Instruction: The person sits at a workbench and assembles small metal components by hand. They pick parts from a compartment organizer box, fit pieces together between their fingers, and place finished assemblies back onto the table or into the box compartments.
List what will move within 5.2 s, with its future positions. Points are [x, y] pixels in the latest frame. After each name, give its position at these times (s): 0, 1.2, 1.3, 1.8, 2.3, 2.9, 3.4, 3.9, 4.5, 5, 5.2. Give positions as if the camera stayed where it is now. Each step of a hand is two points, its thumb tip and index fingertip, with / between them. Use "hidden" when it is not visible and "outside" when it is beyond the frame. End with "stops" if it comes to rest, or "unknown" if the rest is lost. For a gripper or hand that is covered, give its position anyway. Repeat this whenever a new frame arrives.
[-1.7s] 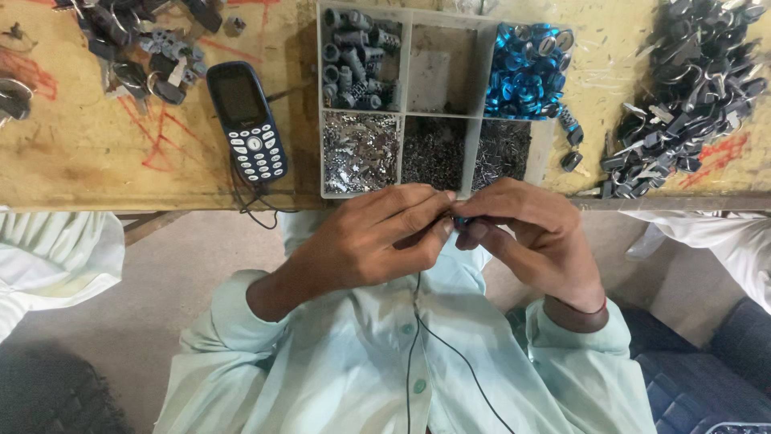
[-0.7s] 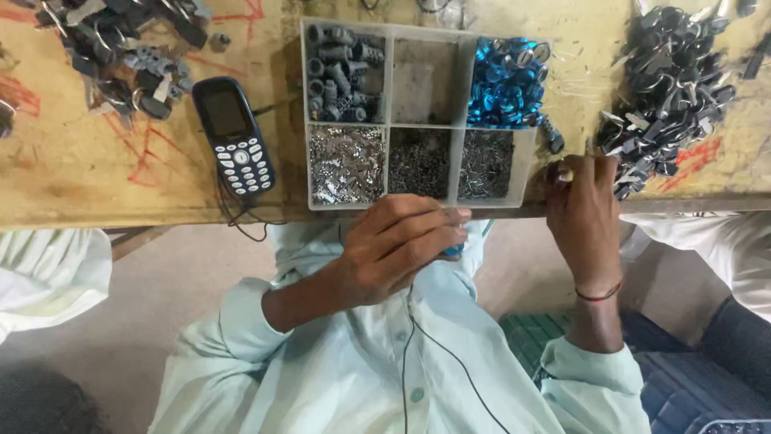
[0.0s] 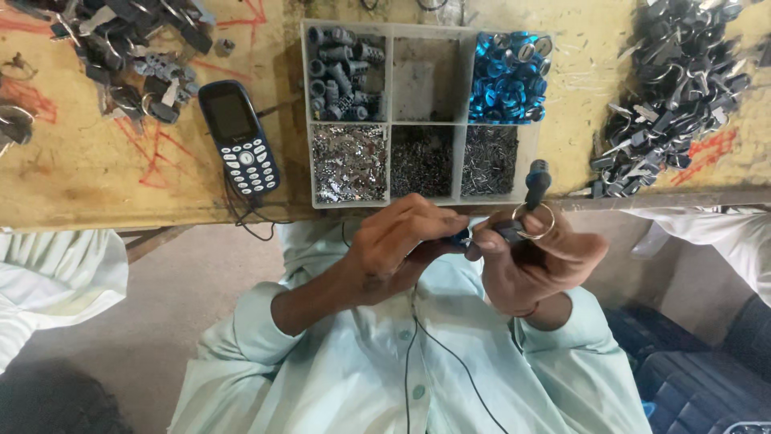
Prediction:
grey lock cylinder with blue cap and ring of keys: [532, 203] [531, 135] [530, 139] [471, 190] hidden hidden hidden hidden hidden hidden hidden
grey lock cylinder with blue cap: [458, 239] [479, 155] [478, 162] [458, 211] hidden hidden hidden hidden hidden hidden hidden
tiny metal lock shutter piece: hidden hidden hidden hidden hidden [384, 182] [447, 195] [450, 207] [443, 225] [433, 209] [440, 209]
left hand: [456, 249]/[454, 224] [455, 165]/[459, 132] [455, 168]/[459, 136] [463, 233]/[461, 220] [372, 199]/[372, 160] [382, 185]/[371, 178] [432, 199]/[439, 185] [433, 212]/[439, 197] [435, 232]/[434, 226] [431, 212]/[429, 204] [435, 215]/[435, 208]
right hand: [493, 231]/[554, 225] [517, 146]/[542, 177] [509, 152]/[539, 177] [449, 229]/[481, 193] [439, 189]/[446, 176] [441, 172]/[435, 163] [458, 197]/[456, 195] [457, 205]/[452, 199] [455, 221]/[465, 188] [494, 172]/[501, 166] [510, 167]/[512, 164]

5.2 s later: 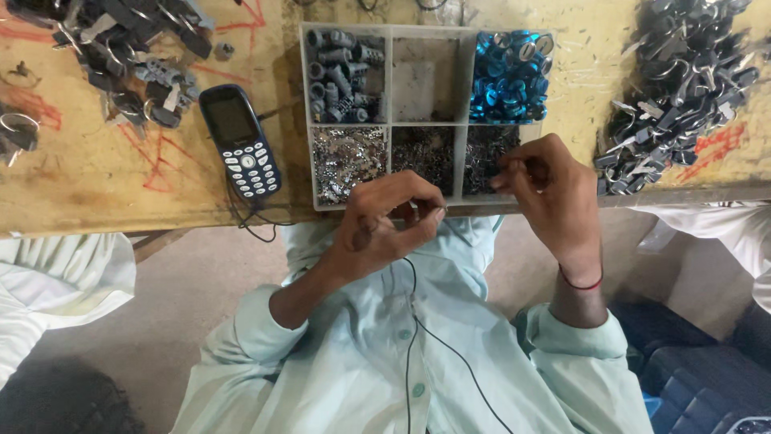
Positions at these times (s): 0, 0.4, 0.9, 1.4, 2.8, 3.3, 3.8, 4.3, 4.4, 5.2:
grey lock cylinder: hidden hidden hidden hidden hidden [447, 145] [448, 207] [456, 215] [453, 217] [458, 239]
tiny metal lock shutter piece: [442, 209] [448, 205] [458, 218] [463, 211] [451, 208] [435, 192] [444, 210] hidden hidden hidden
left hand: [437, 214]/[437, 207] [437, 208]/[444, 198] [446, 217]/[452, 210] [449, 212]/[452, 203] [440, 219]/[449, 209] [424, 195]/[436, 189] [449, 222]/[438, 221] [450, 225]/[440, 224] [450, 221]/[435, 222] [455, 254]/[455, 233]
right hand: [512, 165]/[515, 162] [452, 208]/[462, 197] [465, 219]/[470, 209] [470, 210]/[476, 204] [468, 202]/[466, 188] [449, 150]/[449, 123] [469, 209]/[454, 194] [488, 222]/[465, 203] [488, 223]/[465, 202] [504, 96]/[512, 88]

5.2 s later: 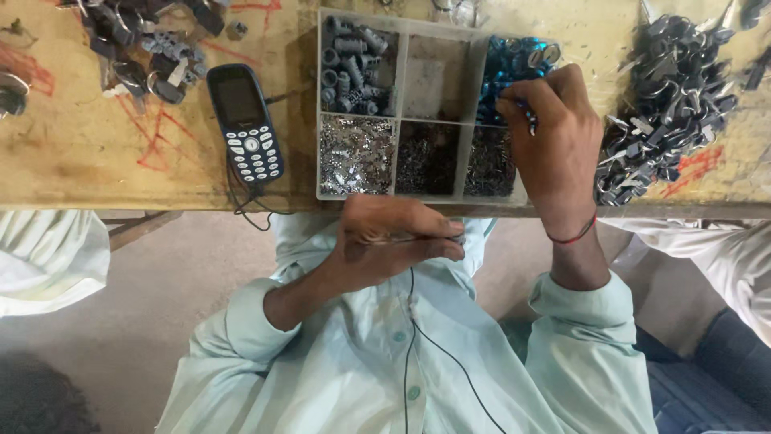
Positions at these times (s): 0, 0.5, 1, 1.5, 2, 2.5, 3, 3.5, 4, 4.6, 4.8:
grey lock cylinder: [455, 239] [463, 247] [468, 257] [479, 285] [472, 254] [461, 255] [449, 240] [438, 226] [432, 212] [442, 225] [438, 227]
shiny blue lock cap: [506, 106] [495, 208] [475, 256] [537, 261] [489, 248] [468, 261] [457, 245] [446, 229] [440, 216] [450, 226] [446, 228]
black-headed keys on a ring: hidden hidden hidden hidden hidden hidden hidden [622, 139] [546, 155] [481, 233] [478, 226]
left hand: [451, 253]/[453, 232] [465, 267]/[461, 241] [471, 277]/[471, 252] [468, 306]/[470, 278] [463, 267]/[471, 246] [452, 265]/[447, 264] [461, 290]/[482, 273] [443, 239]/[452, 213] [436, 226]/[444, 205] [441, 231]/[453, 209] [435, 232]/[449, 211]
right hand: [504, 104]/[513, 97] [504, 214]/[520, 195] [486, 273]/[496, 258] [552, 264]/[555, 242] [496, 263]/[501, 235] [492, 266]/[477, 254] [471, 283]/[476, 223] [611, 144]/[624, 131] [529, 164]/[540, 142] [483, 228]/[480, 218] [479, 222]/[471, 199]

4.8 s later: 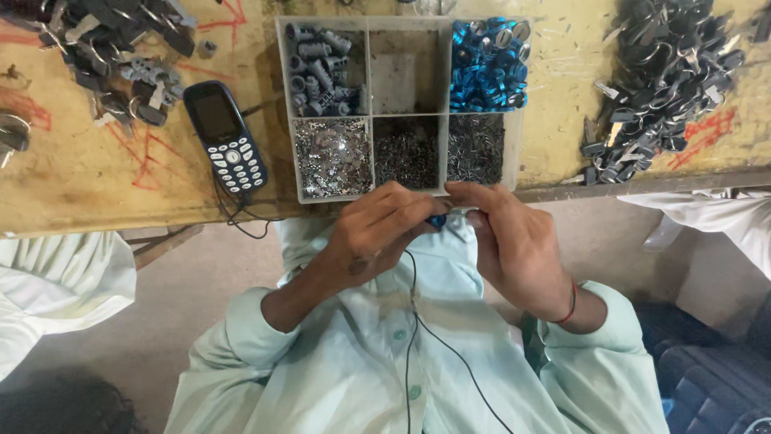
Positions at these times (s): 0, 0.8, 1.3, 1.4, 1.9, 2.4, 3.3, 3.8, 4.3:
grey lock cylinder: [429, 221] [433, 221] [436, 221] [436, 221] [562, 108] stops
shiny blue lock cap: [437, 221] [449, 221] [455, 222] [457, 222] [561, 119] stops
black-headed keys on a ring: [467, 216] [456, 217] [453, 227] [473, 221] [554, 140] stops
tiny metal lock shutter piece: hidden hidden hidden hidden hidden [385, 185] [453, 187] [440, 222] [438, 207]
left hand: [429, 226]/[438, 203] [426, 238]/[444, 209] [446, 258]/[453, 214] [450, 241]/[443, 169] [361, 181]/[349, 179] [382, 189]/[379, 177] [432, 203]/[437, 182] [429, 225]/[435, 229] [429, 209]/[431, 208]
right hand: [474, 212]/[462, 190] [464, 213]/[450, 179] [424, 261]/[461, 173] [467, 244]/[463, 169] [425, 177]/[426, 167] [441, 173]/[442, 166] [454, 187]/[462, 179] [448, 219]/[457, 202] [449, 193]/[451, 184]

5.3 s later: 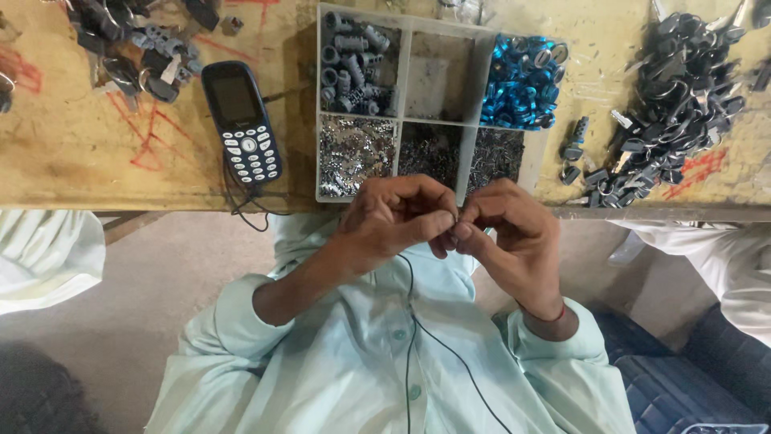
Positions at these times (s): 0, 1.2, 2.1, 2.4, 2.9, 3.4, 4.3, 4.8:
grey lock cylinder: [579, 131] [579, 131] [579, 131] [579, 131] [579, 131] [579, 131] [579, 131] [453, 194]
shiny blue lock cap: [577, 141] [577, 141] [577, 141] [577, 141] [577, 141] [577, 141] [577, 141] [474, 197]
black-headed keys on a ring: [571, 164] [571, 164] [571, 164] [571, 164] [571, 164] [571, 164] [571, 164] [498, 207]
grey lock cylinder: hidden [453, 81] [434, 204] [458, 199] [438, 215] [455, 214] [432, 227] [447, 221]
shiny blue lock cap: hidden hidden hidden hidden [530, 112] [463, 217] [444, 228] [462, 218]
tiny metal lock shutter piece: [457, 221] [434, 207] [427, 204] hidden hidden hidden hidden hidden
left hand: [444, 219]/[452, 215] [428, 209]/[429, 203] [428, 211]/[414, 211] [445, 224]/[442, 190] [442, 217]/[444, 207] [439, 236]/[439, 228] [441, 231]/[446, 212] [446, 227]/[458, 201]
right hand: [461, 231]/[466, 222] [443, 89]/[456, 73] [464, 208]/[444, 193] [454, 200]/[464, 173] [524, 126]/[532, 109] [478, 225]/[475, 205] [542, 197]/[560, 176] [476, 221]/[525, 213]

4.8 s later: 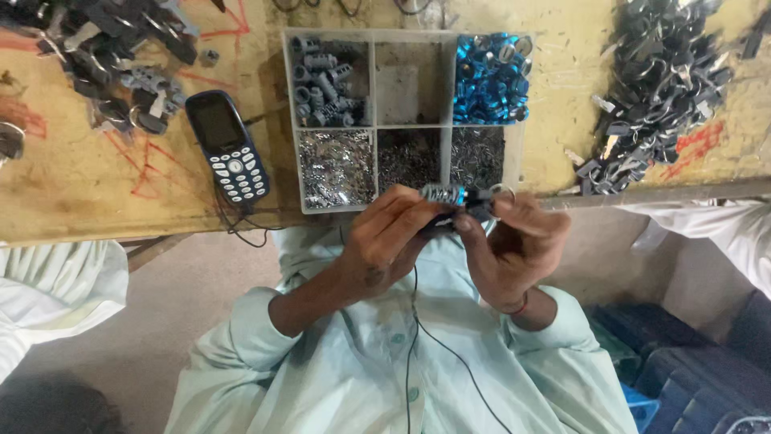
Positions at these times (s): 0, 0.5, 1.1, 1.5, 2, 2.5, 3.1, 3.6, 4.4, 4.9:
grey lock cylinder: [441, 194] [456, 143] hidden hidden hidden hidden hidden hidden hidden hidden
shiny blue lock cap: [461, 195] [461, 160] hidden hidden hidden hidden hidden hidden hidden hidden
black-headed keys on a ring: [484, 203] [457, 193] hidden hidden hidden hidden hidden hidden hidden hidden
grey lock cylinder: [438, 222] [419, 209] hidden hidden hidden hidden hidden hidden hidden hidden
shiny blue lock cap: [453, 217] [431, 208] hidden hidden hidden hidden hidden hidden hidden hidden
tiny metal lock shutter piece: hidden hidden hidden hidden [414, 185] [435, 179] [436, 196] [427, 209] [434, 201] [430, 209]
left hand: [439, 228]/[445, 201] [434, 222]/[433, 189] [360, 202]/[358, 185] [367, 189]/[364, 163] [410, 190]/[410, 175] [422, 191]/[426, 175] [427, 199]/[426, 188] [421, 213]/[421, 207] [429, 207]/[425, 199] [427, 214]/[423, 206]
right hand: [470, 219]/[515, 207] [440, 236]/[464, 198] [431, 188]/[435, 176] [423, 182]/[431, 173] [444, 176]/[443, 169] [444, 182]/[443, 178] [446, 193]/[454, 185] [446, 199]/[455, 190] [489, 178]/[493, 173] [507, 168]/[507, 164]

